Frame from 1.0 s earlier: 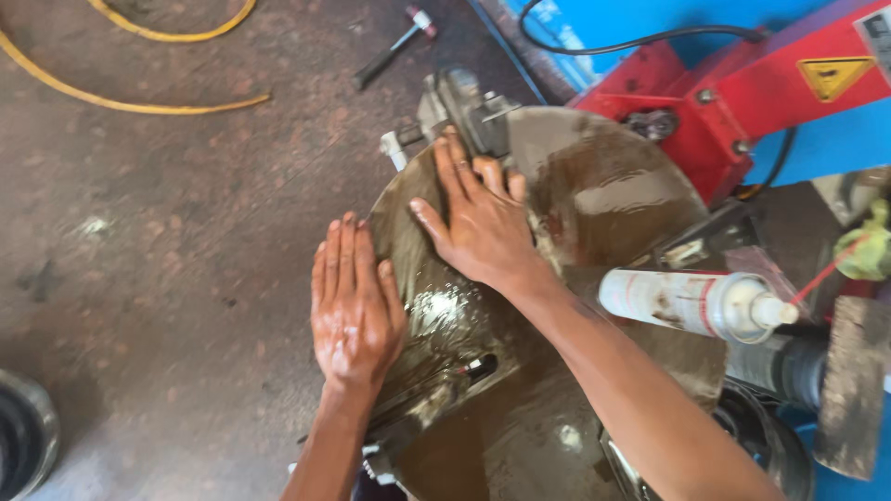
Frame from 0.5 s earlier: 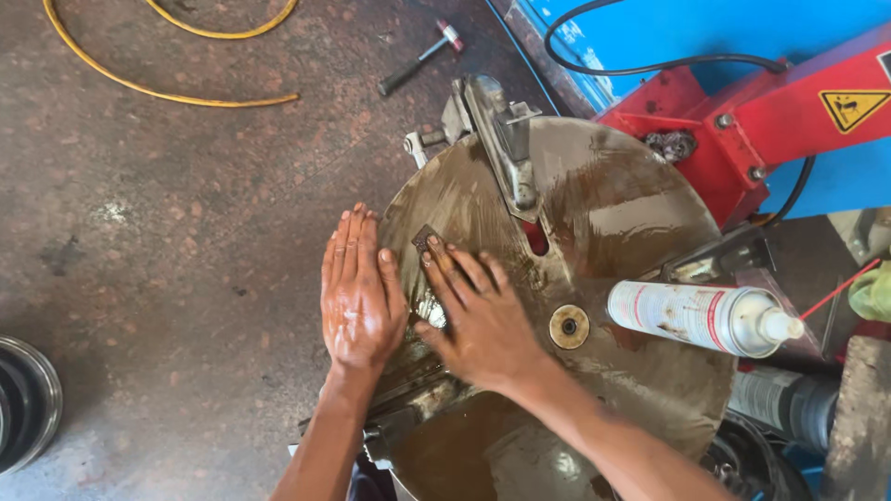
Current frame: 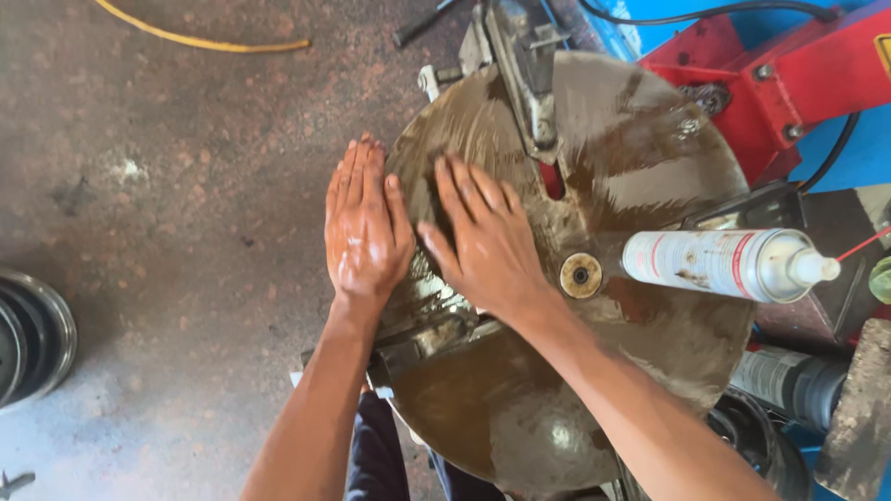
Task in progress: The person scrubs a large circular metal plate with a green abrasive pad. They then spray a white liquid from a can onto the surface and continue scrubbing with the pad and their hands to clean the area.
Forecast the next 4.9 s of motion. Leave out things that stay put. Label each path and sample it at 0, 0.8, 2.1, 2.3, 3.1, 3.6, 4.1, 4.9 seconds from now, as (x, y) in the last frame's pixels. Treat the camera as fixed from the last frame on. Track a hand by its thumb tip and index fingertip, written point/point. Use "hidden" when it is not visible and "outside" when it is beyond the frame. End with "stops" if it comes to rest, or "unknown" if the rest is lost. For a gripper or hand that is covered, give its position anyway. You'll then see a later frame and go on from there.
small dark abrasive pad: (437, 181) (494, 134) (415, 234) (403, 249) (486, 121) (446, 192) (488, 105) (481, 105)
left hand: (390, 182)/(376, 148) (383, 176)/(373, 147) (304, 186)/(350, 161) (302, 173)/(351, 150) (402, 180)/(380, 143) (390, 180)/(374, 143) (392, 178)/(375, 146) (386, 173)/(371, 146)
right hand: (427, 228)/(447, 165) (451, 217)/(468, 154) (425, 229)/(420, 164) (416, 302)/(391, 246) (451, 199)/(474, 141) (440, 225)/(450, 160) (478, 189)/(501, 129) (474, 175)/(499, 113)

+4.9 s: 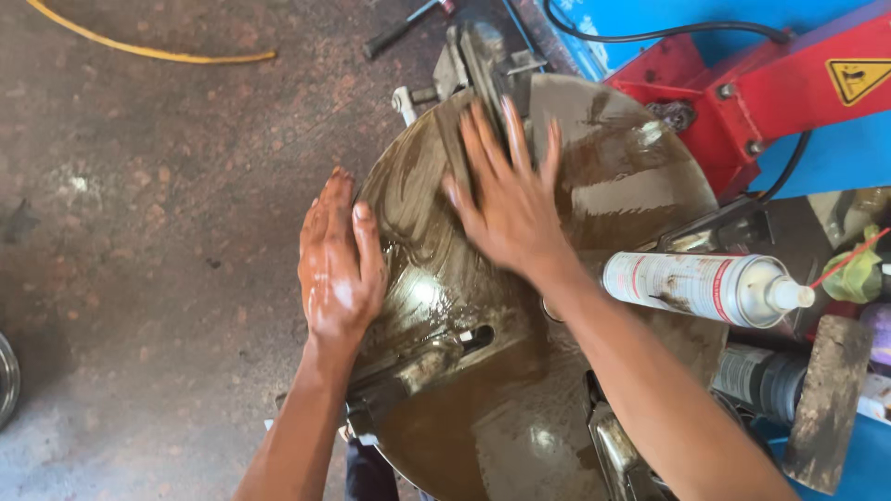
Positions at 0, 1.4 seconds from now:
left hand: (363, 207)/(346, 175) (745, 421)/(717, 298)
right hand: (455, 200)/(477, 135) (519, 375)/(536, 308)

